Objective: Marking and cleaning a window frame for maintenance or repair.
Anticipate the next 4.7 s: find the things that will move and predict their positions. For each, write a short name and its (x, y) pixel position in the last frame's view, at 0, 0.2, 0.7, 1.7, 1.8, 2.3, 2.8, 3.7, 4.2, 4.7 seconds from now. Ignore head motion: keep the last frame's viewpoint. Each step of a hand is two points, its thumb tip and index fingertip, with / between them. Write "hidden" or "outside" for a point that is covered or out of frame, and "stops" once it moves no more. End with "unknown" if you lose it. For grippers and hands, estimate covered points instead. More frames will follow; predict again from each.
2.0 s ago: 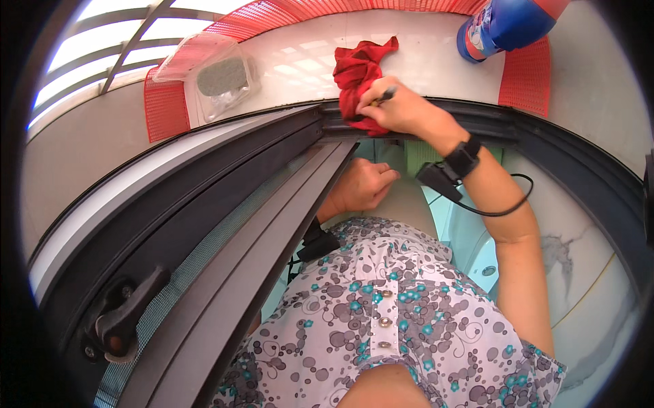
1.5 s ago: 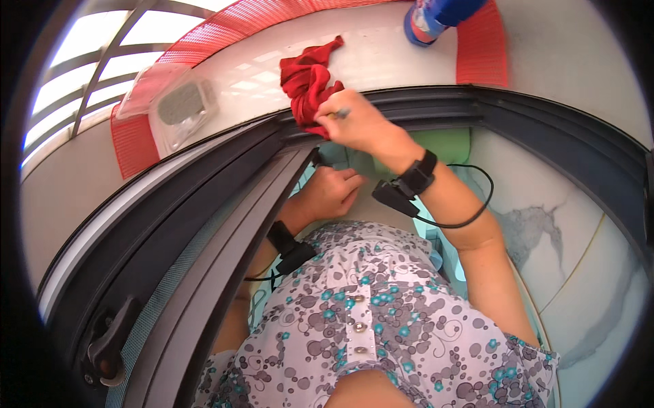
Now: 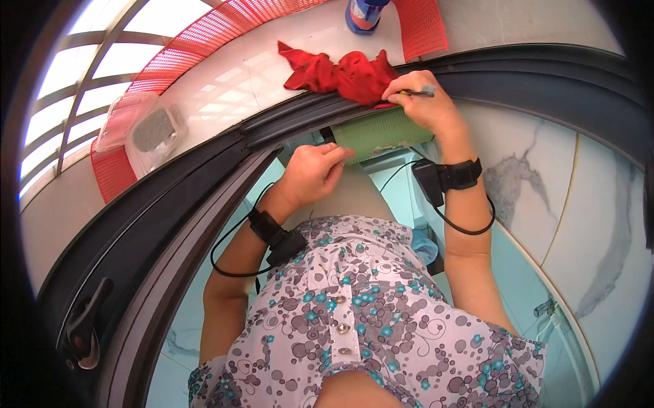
red cloth: (342, 75) (345, 74) (341, 74) (332, 80) (332, 81) (327, 83) (307, 77) (272, 58) (281, 52) (339, 61)
black and yellow toothbrush: (408, 93) (398, 94) (402, 95) (382, 108) (374, 108) (353, 112) (342, 87) (385, 60) (423, 40) (476, 95)
left hand: (339, 160)/(350, 153) (336, 124)/(347, 115) (309, 150)/(313, 135) (315, 156)/(316, 148) (315, 157)/(315, 149) (311, 152)/(313, 147) (302, 136)/(311, 127) (300, 72)/(280, 56) (286, 59)/(296, 52) (376, 82)/(382, 72)
right hand: (390, 95)/(388, 92) (384, 96)/(384, 94) (375, 101)/(371, 101) (359, 109)/(355, 109) (351, 111)/(347, 110) (328, 118)/(325, 118) (312, 97)/(308, 97) outside (383, 18)/(373, 14) (452, 51)/(446, 36)

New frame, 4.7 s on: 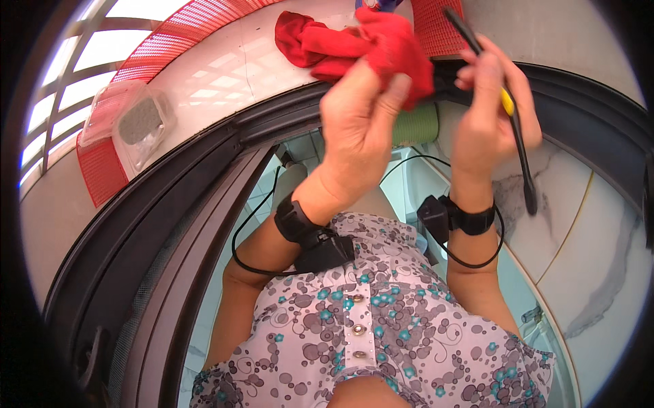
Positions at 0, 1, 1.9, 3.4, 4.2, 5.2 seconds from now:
red cloth: (366, 49) (362, 61) (348, 61) (319, 66) (311, 56) (325, 41)
black and yellow toothbrush: (506, 102) (452, 107) (398, 104) (387, 61) (368, 41) (357, 89)
left hand: (405, 77)/(411, 66) (355, 147)/(359, 123) (317, 156)/(311, 143) (363, 174)/(375, 161) (341, 170)/(349, 163) (342, 172)/(346, 165)
right hand: (488, 55)/(481, 38) (428, 99)/(424, 95) (370, 105)/(365, 101) (378, 49)/(359, 46) (324, 34)/(332, 35) (345, 62)/(331, 89)

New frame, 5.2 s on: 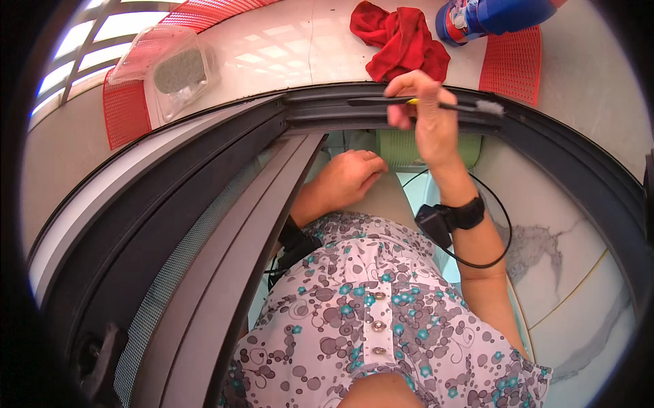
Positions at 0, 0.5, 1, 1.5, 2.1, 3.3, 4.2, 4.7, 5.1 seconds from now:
red cloth: (403, 44) (403, 44) (403, 44) (403, 44) (403, 44) (411, 55) (427, 68) stops
black and yellow toothbrush: (421, 102) (370, 117) (417, 112) (441, 106) (443, 63) (502, 100) (448, 115) (480, 130) (473, 121)
left hand: (376, 175)/(382, 169) (369, 173)/(377, 168) (368, 172)/(375, 168) (370, 169)/(378, 165) (378, 105)/(385, 78) (376, 88)/(365, 68) (411, 157)/(426, 147) (364, 142)/(371, 128) (360, 153)/(366, 143)
right hand: (419, 73)/(394, 93) (344, 116)/(345, 113) (391, 115)/(390, 110) (412, 97)/(414, 103) (420, 69)/(428, 68) (523, 69)/(483, 81) (431, 91)/(439, 107) (466, 118)/(465, 116) (459, 116)/(456, 113)

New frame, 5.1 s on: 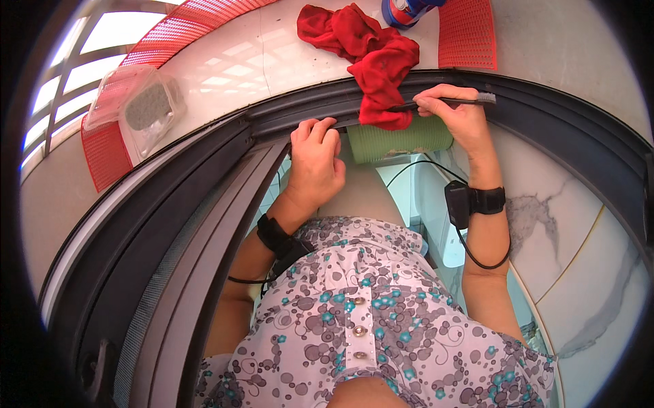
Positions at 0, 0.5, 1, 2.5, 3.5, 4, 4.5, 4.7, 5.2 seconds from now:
red cloth: (374, 59) (369, 60) (356, 66) (354, 51) (328, 42) (341, 51) (336, 56) stops
black and yellow toothbrush: (437, 101) (394, 114) (372, 110) (386, 104) (392, 43) (313, 92) (367, 88) (409, 70) (337, 163)
left hand: (329, 155)/(332, 145) (330, 158)/(334, 150) (320, 155)/(323, 145) (322, 145)/(319, 120) (335, 170)/(347, 158) (336, 171)/(349, 163) (338, 170)/(347, 162) (345, 166)/(353, 160) (316, 135)/(339, 137)
right hand: (421, 99)/(418, 96) (384, 108)/(381, 107) (351, 105)/(348, 105) (367, 99)/(363, 95) (380, 25)/(362, 22) (292, 99)/(288, 99) (349, 89)/(345, 86) (373, 76)/(370, 74) (351, 133)/(326, 120)

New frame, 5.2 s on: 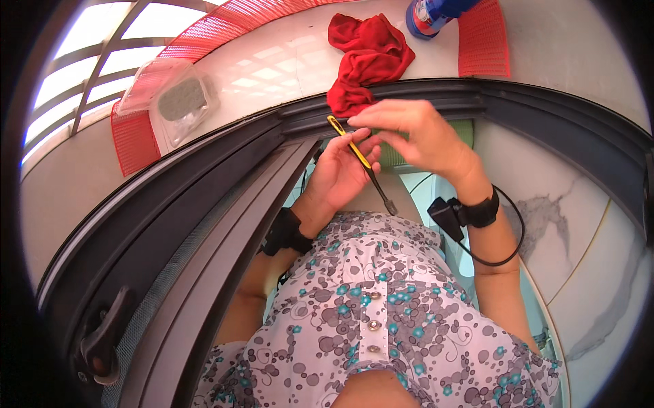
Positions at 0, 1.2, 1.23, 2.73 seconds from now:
red cloth: (366, 59) (370, 48) stops
black and yellow toothbrush: (363, 161) (383, 169) (384, 169) (378, 166)
left hand: (344, 134)/(365, 137) (390, 176)/(389, 190) (389, 176)/(389, 191) (388, 164)/(388, 181)
right hand: (377, 131)/(355, 118) (348, 99)/(318, 102) (345, 97)/(313, 99) (338, 93)/(332, 95)

